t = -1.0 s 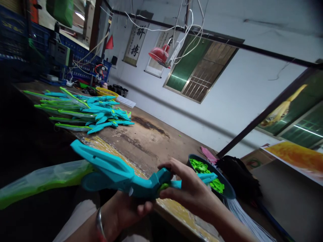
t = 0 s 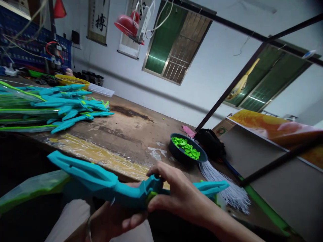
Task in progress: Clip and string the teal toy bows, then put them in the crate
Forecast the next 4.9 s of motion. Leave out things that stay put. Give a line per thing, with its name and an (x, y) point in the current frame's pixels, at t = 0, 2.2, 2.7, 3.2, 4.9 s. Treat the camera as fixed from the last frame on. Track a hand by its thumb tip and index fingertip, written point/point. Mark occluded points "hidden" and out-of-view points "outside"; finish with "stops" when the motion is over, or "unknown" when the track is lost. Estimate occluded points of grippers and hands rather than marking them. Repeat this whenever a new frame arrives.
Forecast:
teal and green toy bow: (139, 195) outside (162, 215) (162, 215) outside
white string: hidden hidden outside (199, 233) (181, 221)
left hand: (139, 185)/(149, 192) (155, 226)/(154, 226) (182, 236)/outside unknown
right hand: (148, 211)/(149, 181) (218, 179)/(219, 185) (188, 232)/(175, 224) (199, 201)/(195, 198) (176, 225)/(179, 226)

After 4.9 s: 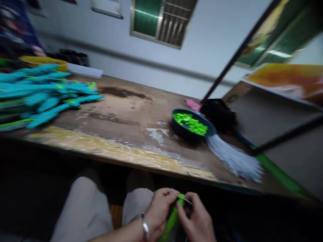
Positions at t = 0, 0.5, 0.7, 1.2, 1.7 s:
teal and green toy bow: (172, 220) (54, 240) (48, 231) (54, 205) (52, 214)
white string: (188, 201) (92, 193) (92, 192) (63, 175) (52, 186)
left hand: (183, 192)/(181, 198) (8, 171)/(4, 176) (44, 178)/(50, 181) (57, 169)/(66, 167) (34, 179)/(40, 183)

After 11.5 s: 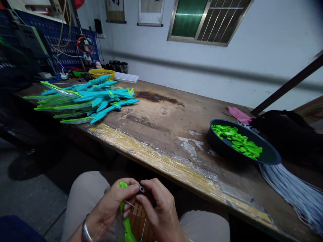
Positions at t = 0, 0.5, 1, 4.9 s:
teal and green toy bow: (127, 229) (125, 213) (131, 201) hidden
white string: (132, 204) (144, 197) (147, 190) hidden
left hand: (141, 185)/(136, 194) (139, 179)/(135, 188) (148, 176)/(143, 182) unknown
right hand: (142, 193)/(139, 189) (159, 194)/(155, 200) unknown

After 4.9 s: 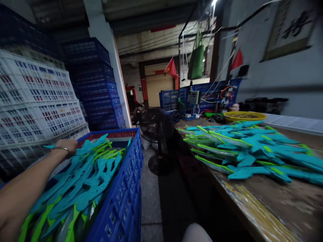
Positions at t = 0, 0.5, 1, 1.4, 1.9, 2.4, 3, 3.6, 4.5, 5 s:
teal and green toy bow: (81, 148) (111, 81) hidden hidden hidden hidden hidden hidden hidden hidden
left hand: (86, 136)/(83, 135) (129, 103)/(125, 108) unknown

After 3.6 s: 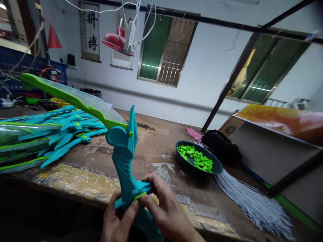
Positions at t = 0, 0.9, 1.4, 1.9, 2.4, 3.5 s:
teal and green toy bow: (132, 194) (125, 178) (121, 171) (122, 182) (123, 195) (122, 211)
small green clip: hidden hidden hidden (136, 178) (134, 192) (132, 201)
right hand: (142, 197)/(140, 188) (184, 153)/(186, 154) (184, 150)/(190, 154) (135, 183)/(140, 179) (135, 189)/(130, 189) (133, 197)/(130, 179)

